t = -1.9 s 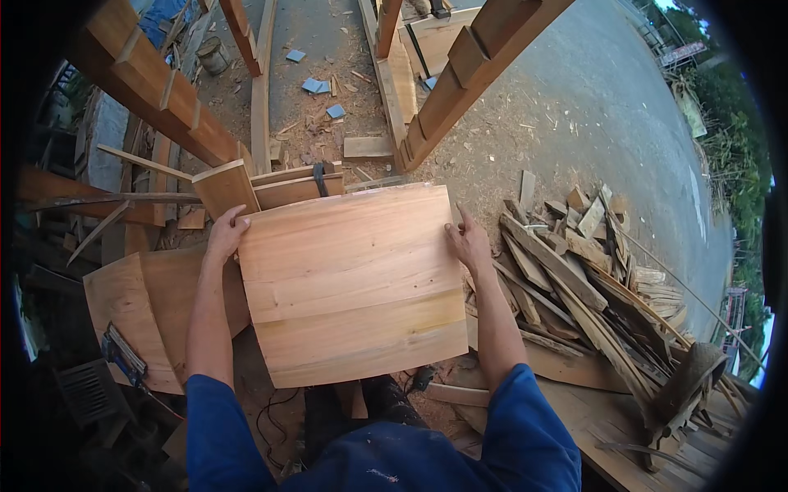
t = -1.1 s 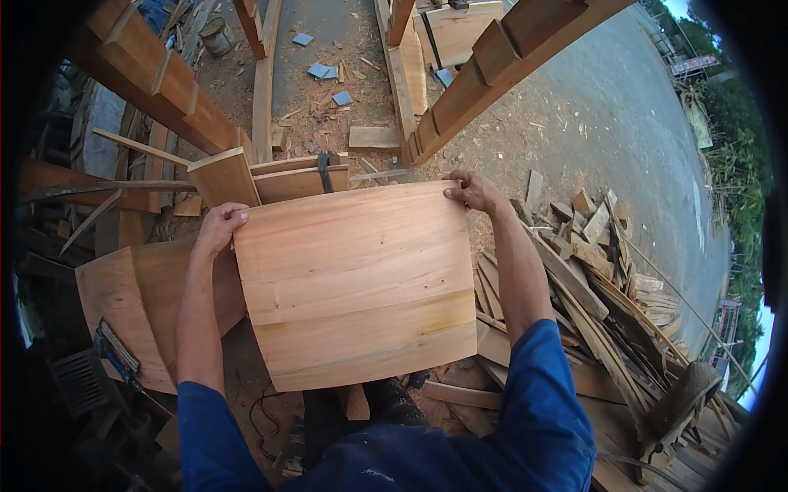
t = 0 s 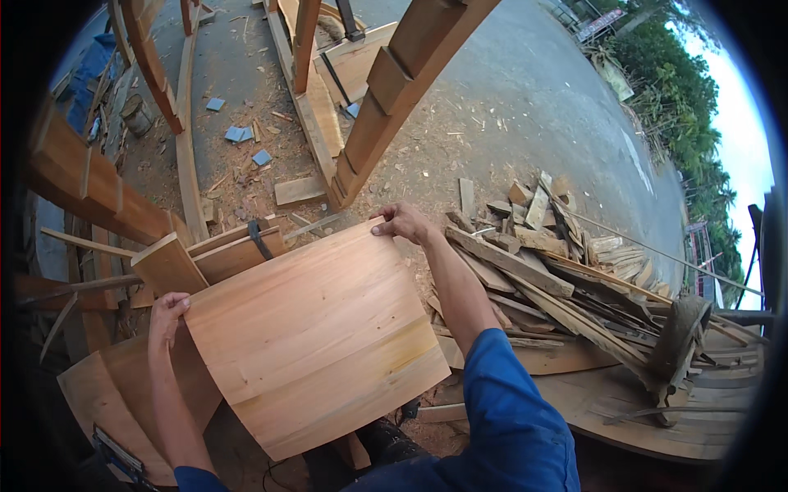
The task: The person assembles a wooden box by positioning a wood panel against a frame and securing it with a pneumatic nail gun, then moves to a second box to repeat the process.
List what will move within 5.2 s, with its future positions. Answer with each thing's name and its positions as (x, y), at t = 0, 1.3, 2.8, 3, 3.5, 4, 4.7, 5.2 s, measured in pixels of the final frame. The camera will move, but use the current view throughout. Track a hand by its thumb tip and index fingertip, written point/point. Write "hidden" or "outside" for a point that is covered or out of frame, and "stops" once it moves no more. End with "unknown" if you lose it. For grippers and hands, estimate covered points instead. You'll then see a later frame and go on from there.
light wooden panel: (318, 338) (316, 332) (299, 342) (287, 355) (263, 365) (267, 363) (259, 374) (313, 345)
left hand: (180, 301)/(180, 297) (174, 295)/(177, 292) (190, 294)/(180, 284) (197, 313)/(188, 305) (234, 352)/(223, 338) (230, 352)/(218, 338) (235, 351)/(222, 336) (199, 299)/(198, 287)
right hand: (367, 231)/(365, 219) (363, 225)/(360, 220) (394, 200)/(395, 183) (262, 210)/(254, 194) (198, 295)/(200, 303) (211, 282)/(214, 284) (193, 292)/(193, 291) (379, 222)/(381, 205)

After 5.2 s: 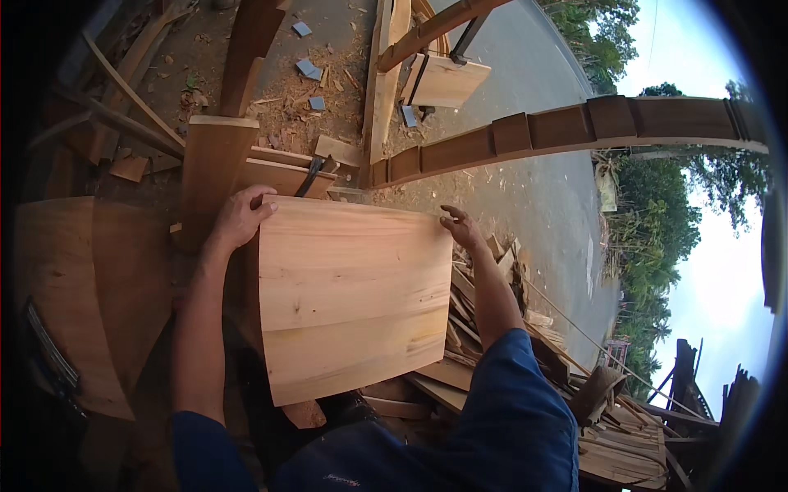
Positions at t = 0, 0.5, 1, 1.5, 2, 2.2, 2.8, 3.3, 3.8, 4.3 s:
light wooden panel: (353, 295) (363, 294) (362, 296) (369, 282) (370, 244) (375, 240) (372, 236) (365, 221) stops
left hand: (269, 205)/(265, 192) (253, 200)/(249, 196) (259, 203)/(253, 199) (254, 213)/(253, 204) (321, 216)/(321, 205) (330, 216)/(327, 206) (329, 213)/(321, 207) (327, 213)/(317, 209) (335, 218)/(321, 211) (347, 223)/(321, 209)
right hand: (437, 218)/(439, 205) (429, 220)/(426, 212) (424, 215)/(421, 205) (342, 197)/(348, 202) (343, 205)/(355, 214) (346, 204)/(358, 212) (366, 215)/(374, 195) (360, 224)/(364, 202) (350, 233)/(355, 217) (347, 231)/(359, 199)

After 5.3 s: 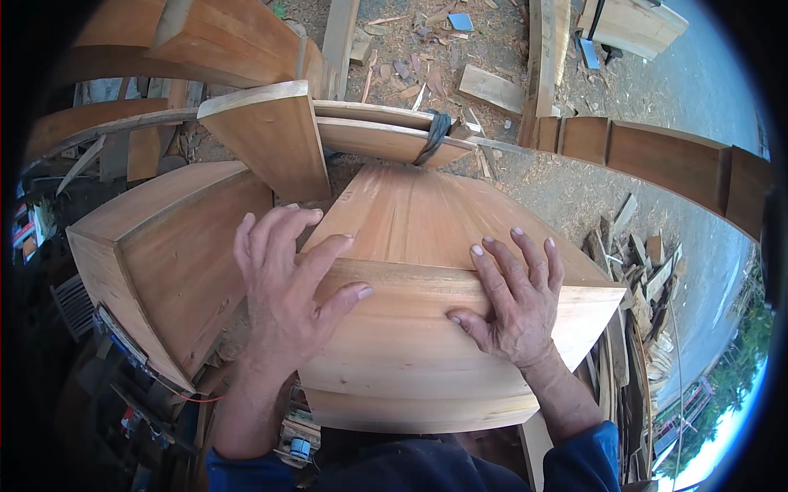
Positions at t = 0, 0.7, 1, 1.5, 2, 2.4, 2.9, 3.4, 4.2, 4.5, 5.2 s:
light wooden panel: (431, 347) (421, 361) (423, 378) (395, 395) (386, 367) (323, 330) (323, 330) (380, 402) (403, 341) (402, 344) (400, 348)
blue pneumatic nail gun: (121, 339) (121, 339) (121, 339) (121, 339) (121, 339) (120, 320) (97, 339) outside (340, 389) (331, 375) (331, 378)
left hand: (367, 292)/(345, 245) (346, 292)/(337, 259) (349, 317)/(285, 286) (362, 306)/(305, 282) (365, 293)/(309, 259) (307, 368)/(289, 342) outside/(215, 483) (272, 337)/(258, 294) (345, 318)/(315, 287) stops
right hand: (449, 313)/(475, 256) (445, 313)/(472, 249) (453, 304)/(480, 240) (462, 290)/(495, 226) (140, 395)/(133, 386) (135, 351)/(128, 341) (103, 361)/(96, 332) outside (349, 431)/(386, 376) (348, 426)/(381, 367) (347, 419)/(365, 364)

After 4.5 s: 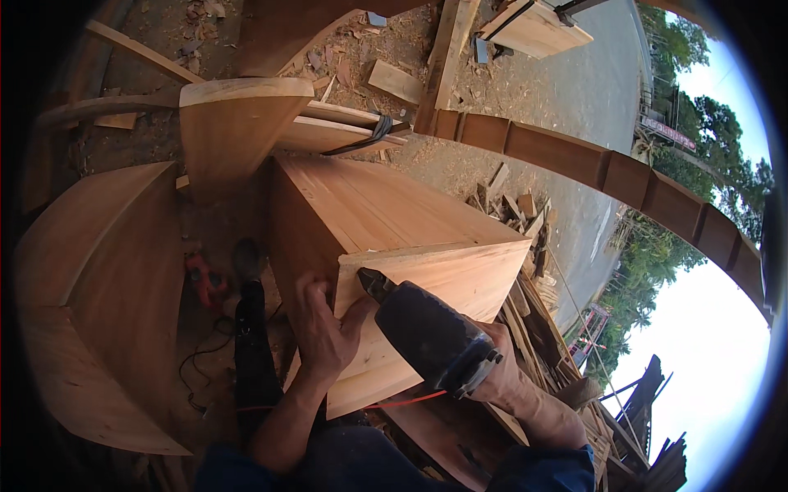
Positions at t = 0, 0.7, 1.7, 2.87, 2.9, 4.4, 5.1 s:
light wooden panel: (416, 307) (414, 311) (432, 315) (495, 311) (495, 309) (429, 313) (440, 318)
blue pneumatic nail gun: (431, 335) (429, 338) (508, 360) (511, 348) (507, 348) (499, 365) (498, 394)
left hand: (374, 300)/(328, 286) (369, 297)/(326, 286) (462, 276)/(466, 243) (513, 225)/(506, 219) (513, 224)/(506, 218) (505, 196)/(492, 189) (392, 296)/(381, 289)
right hand: (435, 373)/(437, 321) (426, 371)/(427, 323) (489, 373)/(494, 363) (496, 357)/(494, 353) (492, 359)/(491, 353) (486, 374)/(486, 367) (485, 398)/(482, 396)

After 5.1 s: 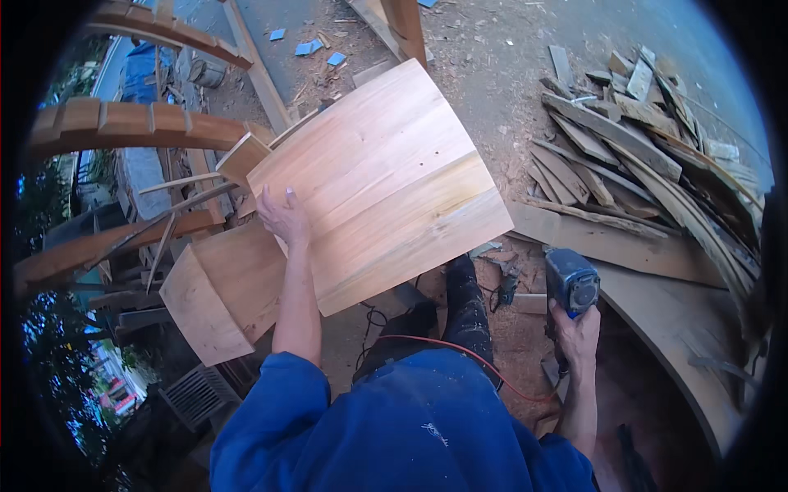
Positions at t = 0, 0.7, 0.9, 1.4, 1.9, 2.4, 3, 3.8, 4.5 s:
light wooden panel: (376, 191) (344, 218) (339, 218) (326, 215) stops
blue pneumatic nail gun: (570, 289) (285, 190) (278, 182) (267, 183) (272, 186) (264, 190) (268, 186) (271, 197) (275, 206)
left hand: (295, 187)/(272, 184) (298, 212)/(302, 219) (297, 211)/(302, 218) (294, 220)/(287, 219) stops
right hand: (556, 304)/(560, 303) (293, 212)/(301, 196) (286, 199)/(290, 189) (273, 200)/(280, 197) (281, 206)/(279, 201) (267, 206)/(271, 197) (272, 202)/(274, 194) (273, 212)/(279, 204) (276, 223)/(284, 216)

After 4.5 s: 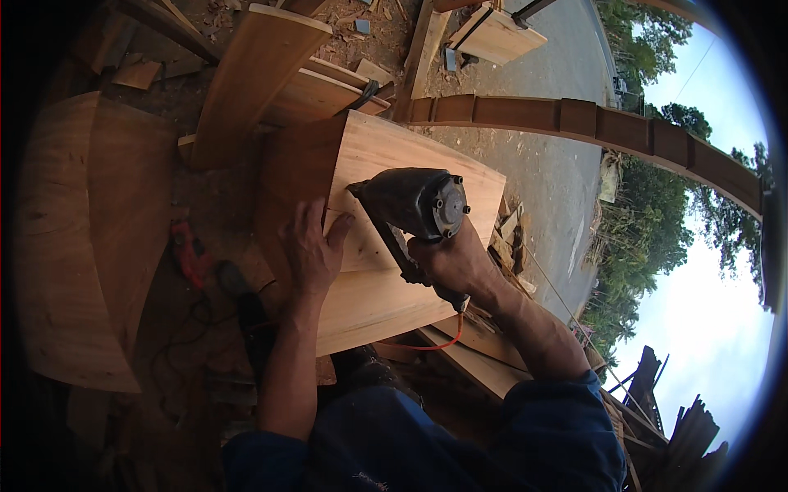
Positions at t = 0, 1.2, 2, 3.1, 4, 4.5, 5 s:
blue pneumatic nail gun: (412, 212) (402, 251) (399, 250) (389, 291) (380, 324) stops
left hand: (352, 217)/(325, 202) (340, 255)/(312, 245) (343, 256)/(316, 250) (335, 300)/(308, 288) (320, 319)/(306, 306) stops
right hand: (411, 239)/(410, 232) (405, 281)/(405, 276) (400, 278)/(396, 263) (385, 320)/(385, 305) (377, 350)/(377, 337) (372, 349)/(372, 336) (373, 351)/(371, 330)

